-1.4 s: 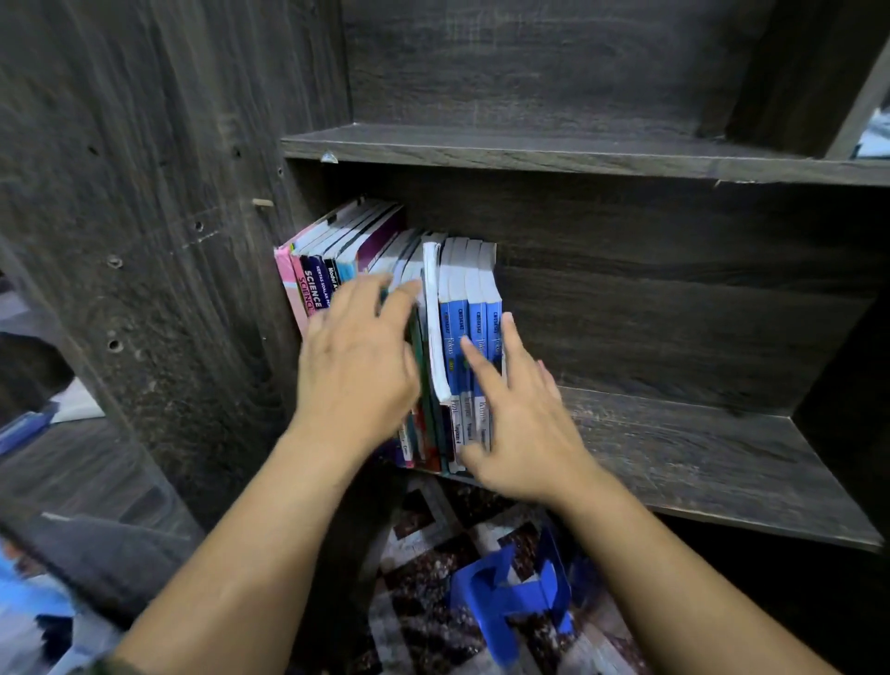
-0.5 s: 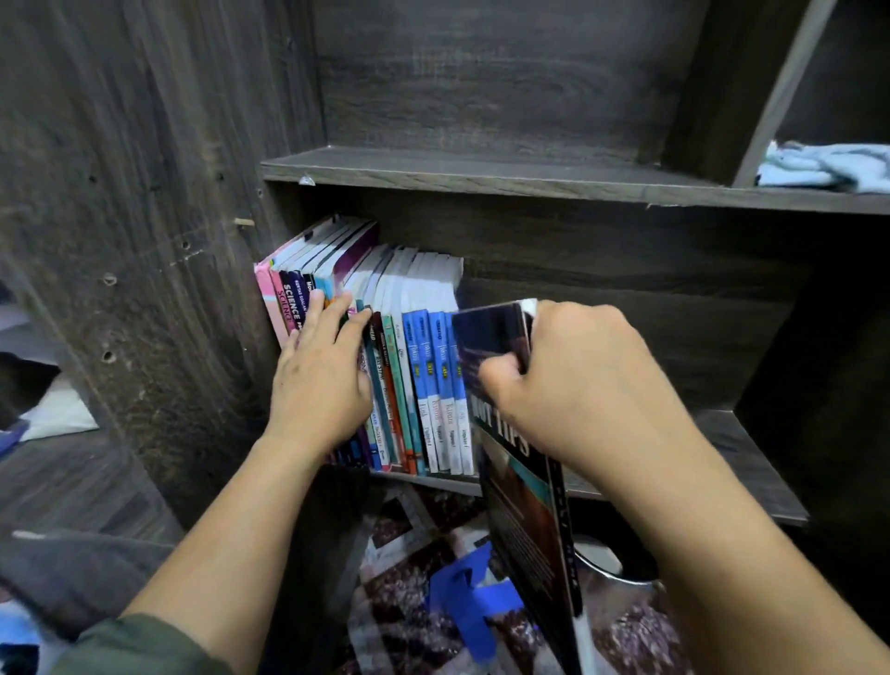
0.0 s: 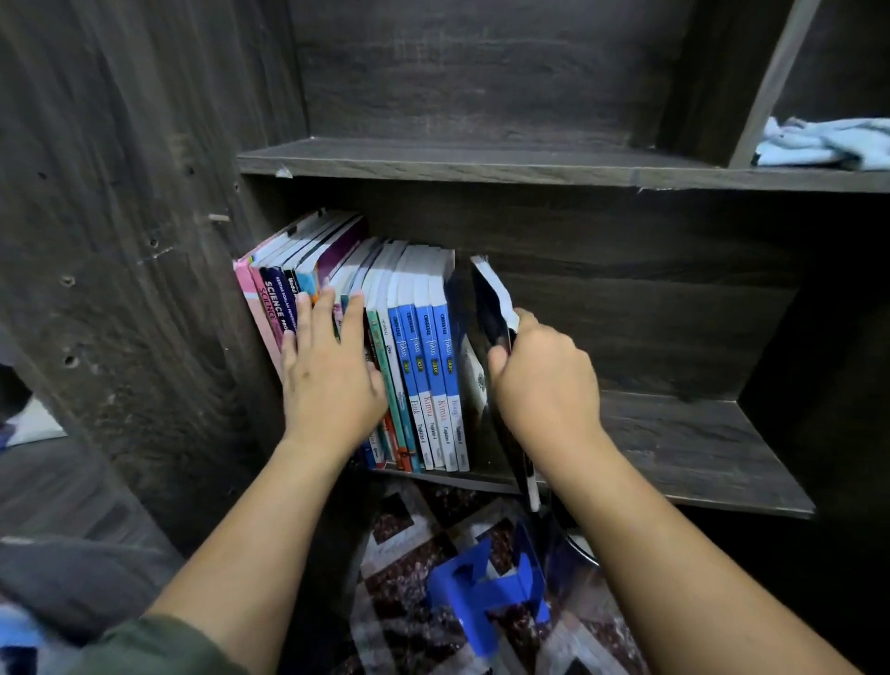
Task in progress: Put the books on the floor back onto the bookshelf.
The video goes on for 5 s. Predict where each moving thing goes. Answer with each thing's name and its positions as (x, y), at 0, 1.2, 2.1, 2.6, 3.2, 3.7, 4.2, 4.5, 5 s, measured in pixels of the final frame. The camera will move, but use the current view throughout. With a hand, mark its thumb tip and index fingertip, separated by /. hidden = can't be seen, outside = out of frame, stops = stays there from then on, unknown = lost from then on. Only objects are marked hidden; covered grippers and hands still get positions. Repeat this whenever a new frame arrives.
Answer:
black paperback with white title lettering: (503, 376) (446, 353) (437, 414) stops
teal and white PBD Plus Fizik book: (399, 379) (399, 379) (383, 317) (376, 442) (359, 473) (324, 485) (324, 461) (354, 386) (389, 357)
mint green 6.0 book with flag picture: (389, 379) (389, 379) hidden hidden hidden hidden (428, 410) (438, 413) (436, 407)
bunch of blue and white books: (431, 376) (431, 376) (431, 376) (431, 376) (431, 376) (407, 398) (444, 395) (456, 398) (459, 391)
left hand: (368, 361)/(350, 288) (368, 376)/(369, 290) (397, 374)/(376, 310) (353, 381)/(357, 293) (329, 405)/(352, 304) (308, 419)/(343, 338) (290, 389)/(323, 301) (318, 332)/(331, 247) (401, 398)/(376, 285)
right hand: (501, 331)/(511, 311) (432, 377)/(417, 292) (440, 371)/(418, 300) (376, 334)/(362, 282) (397, 324)/(367, 281) (352, 313)/(380, 292) (413, 307)/(441, 269) (432, 319)/(458, 278) (419, 313)/(447, 269)

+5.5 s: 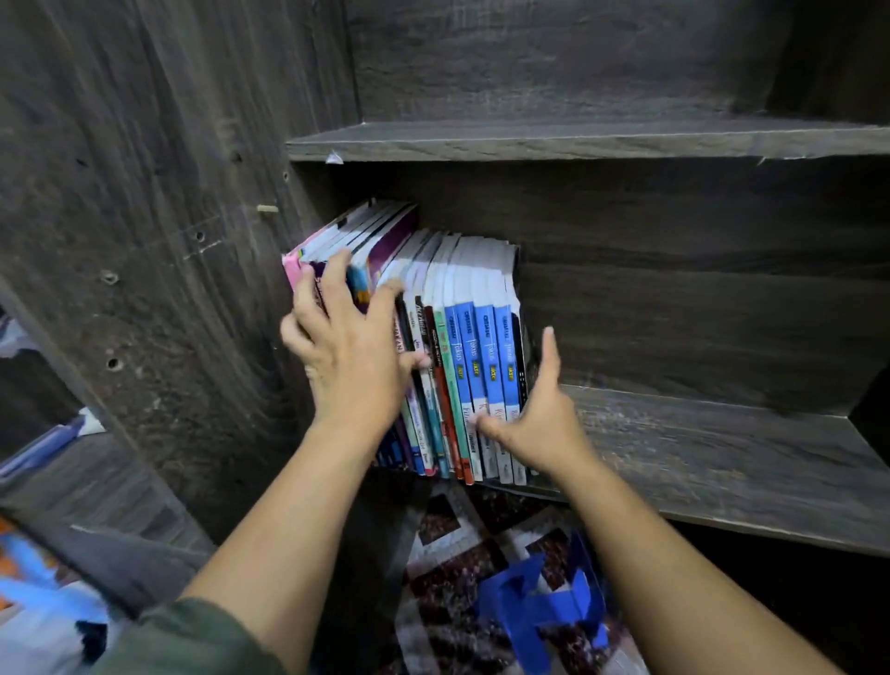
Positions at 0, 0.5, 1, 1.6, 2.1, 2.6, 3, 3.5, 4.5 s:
dark teal Strategi PdP Pendidikan Islam book: hidden hidden (396, 317) (393, 380) (353, 417) (325, 454) (332, 475) (365, 444) (394, 379)
mint green 6.0 book with flag picture: (452, 385) (452, 385) (452, 385) (452, 385) (452, 385) (452, 385) (452, 385) (489, 432) (459, 391)
pink and white Anjakan Prima book: (387, 326) (387, 326) (387, 326) (387, 326) (387, 326) (387, 326) (387, 326) (459, 410) (419, 385)
bunch of blue and white books: (488, 379) (488, 379) (488, 379) (488, 379) (488, 379) (488, 379) (488, 379) (522, 426) (487, 390)
left hand: (421, 363)/(393, 289) (421, 364)/(395, 302) (401, 332)/(389, 332) (369, 356)/(360, 249) (293, 390)/(285, 261) (260, 435)/(230, 295) (288, 444)/(280, 295) (322, 380)/(339, 247) (400, 354)/(368, 305)
right hand: (467, 420)/(547, 324) (454, 386)/(511, 265) (470, 362)/(459, 279) (429, 287)/(452, 268) (387, 264)/(463, 246) (381, 307)/(384, 278) (384, 311)/(414, 269) (428, 311)/(453, 263) (464, 343)/(486, 253)

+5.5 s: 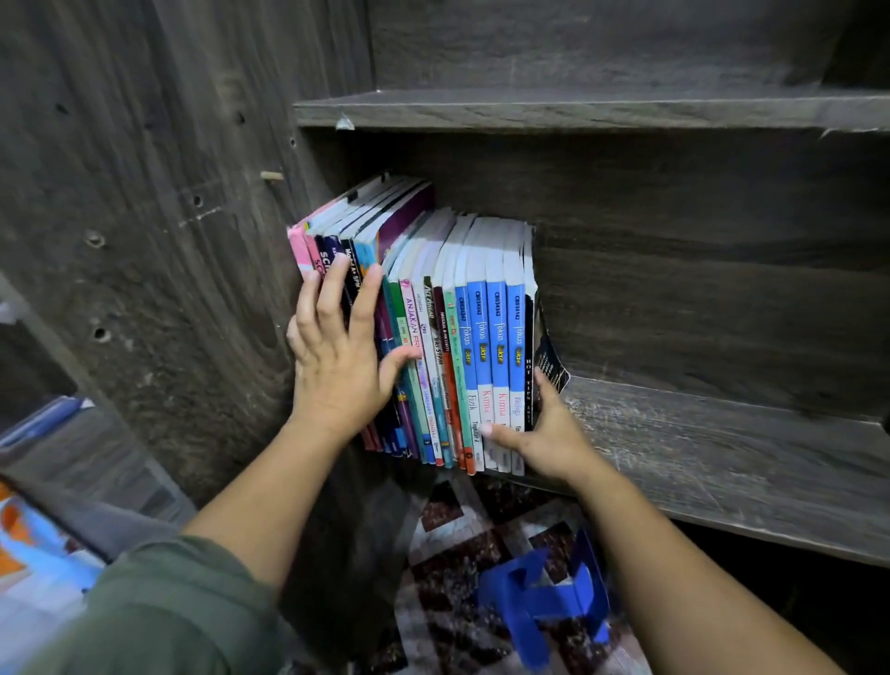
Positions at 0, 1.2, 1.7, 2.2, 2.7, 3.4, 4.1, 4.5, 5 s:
mint green 6.0 book with flag picture: (459, 373) (445, 297) (445, 379) (374, 469) (315, 536) (382, 493) (469, 340) (466, 416) (428, 381)
bunch of blue and white books: (495, 365) (495, 365) (495, 365) (495, 365) (495, 365) (541, 397) (542, 398) (538, 386) (496, 372)
left hand: (417, 341)/(363, 264) (471, 384)/(461, 363) (420, 358)/(415, 237) (341, 486)/(341, 336) (269, 488)/(257, 299) (337, 388)/(368, 225) (438, 336)/(441, 245) (481, 288)/(474, 248) (422, 312)/(415, 260)
right hand: (477, 433)/(532, 365) (501, 355)/(488, 264) (497, 327)/(491, 267) (437, 338)/(428, 254) (471, 320)/(432, 266) (492, 302)/(513, 269) (511, 315)/(529, 284) (522, 325)/(518, 267) (503, 353)/(556, 264)

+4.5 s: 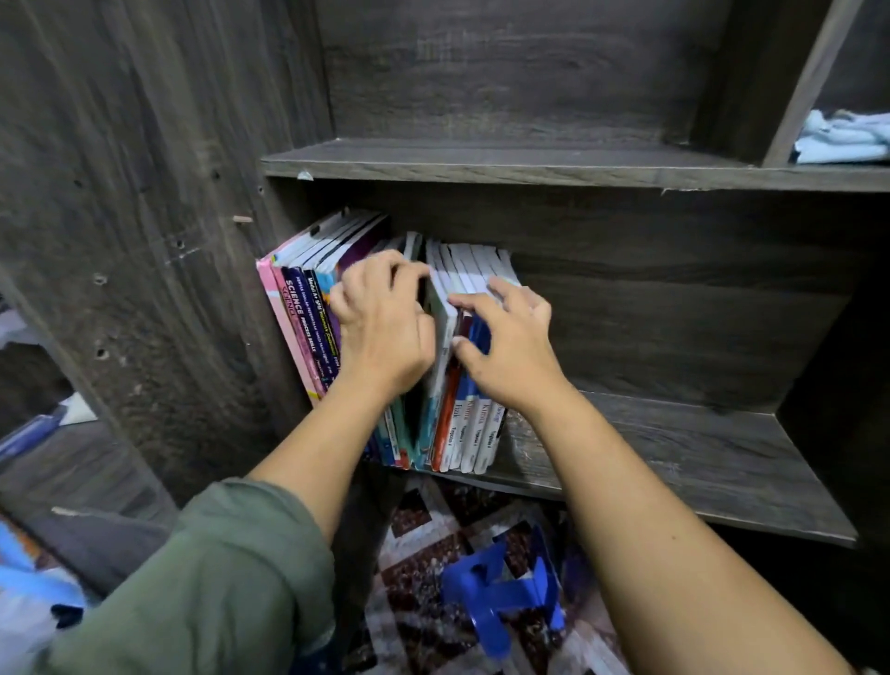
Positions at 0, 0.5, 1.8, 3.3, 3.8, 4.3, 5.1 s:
mint green 6.0 book with flag picture: (400, 411) (376, 388) stops
pink and white Anjakan Prima book: hidden (364, 375) (364, 375) (364, 375) (348, 371) (335, 286) (243, 435)
bunch of blue and white books: (476, 390) (446, 383) stops
left hand: (420, 308)/(416, 275) (375, 329)/(368, 285) (393, 356)/(346, 292) (364, 328)/(354, 292) (368, 340)/(353, 316) (367, 339)/(346, 291) (261, 419)/(236, 299)
right hand: (458, 338)/(453, 290) (445, 362)/(487, 287) (411, 420)/(474, 358) (431, 415)/(465, 348) (420, 350)/(420, 280) (421, 346)/(417, 280) (381, 332)/(369, 288)

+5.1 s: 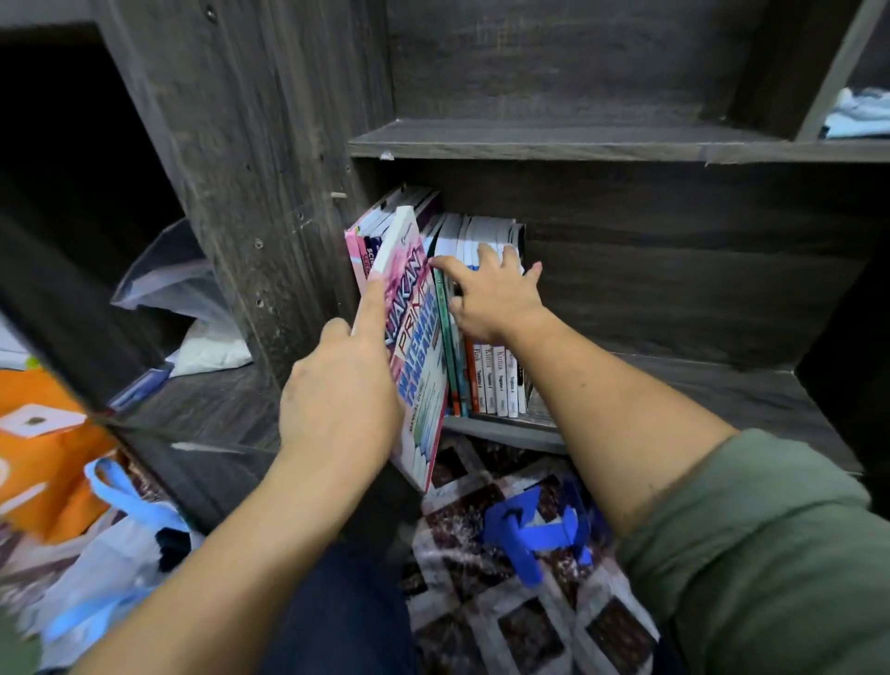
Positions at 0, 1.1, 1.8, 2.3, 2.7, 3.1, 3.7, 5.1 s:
mint green 6.0 book with flag picture: (456, 348) (474, 345) (478, 348) (445, 339) stops
pink and white Anjakan Prima book: (413, 348) (420, 369) (451, 330) (442, 351) (440, 346) (430, 341) (430, 332) (430, 332)
bunch of blue and white books: (498, 355) (515, 359) (519, 354) (495, 332) stops
left hand: (385, 353)/(368, 258) (385, 335)/(401, 246) (431, 295)/(433, 223) (432, 282)/(424, 263) (436, 322)/(427, 281) (427, 312)/(413, 261) (431, 312)/(395, 245) (429, 333)/(382, 236)
right hand: (450, 293)/(437, 255) (462, 295)/(479, 254) (468, 295)/(484, 255) (459, 307)/(459, 250) (493, 403)/(521, 328) (477, 416)/(514, 336) (471, 402)/(528, 340) (459, 365)/(519, 313)

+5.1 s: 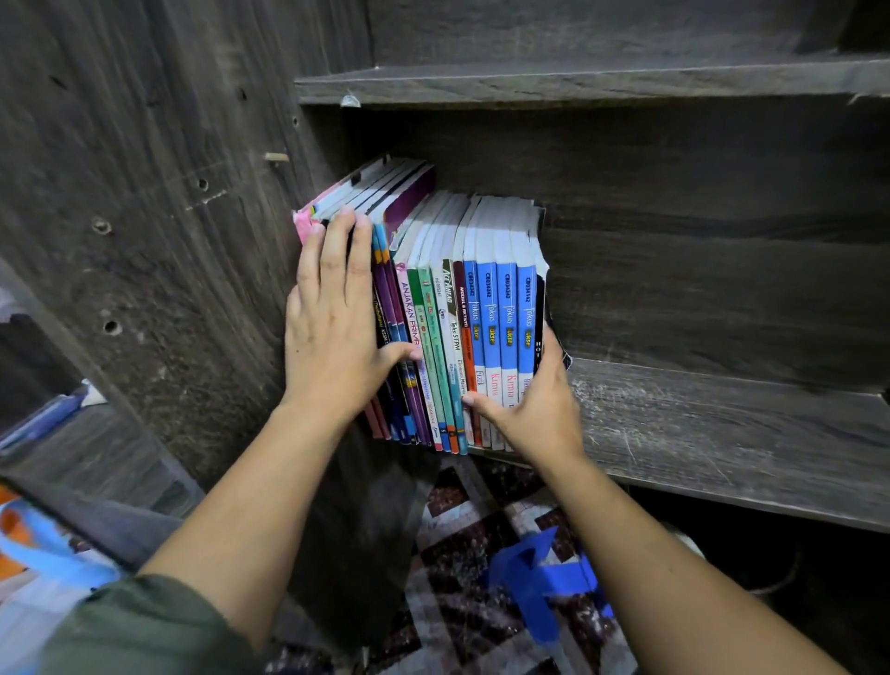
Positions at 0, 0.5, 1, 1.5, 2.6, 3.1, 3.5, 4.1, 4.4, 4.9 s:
left hand: (417, 353)/(347, 218) (417, 347)/(354, 216) (426, 339)/(341, 237) (457, 353)/(350, 285) (648, 470)/(617, 395) outside outside outside outside outside
right hand: (457, 393)/(537, 322) (506, 378)/(537, 315) (498, 446)/(544, 347) (537, 339)/(543, 337) (728, 513)/(731, 444) outside outside outside outside outside

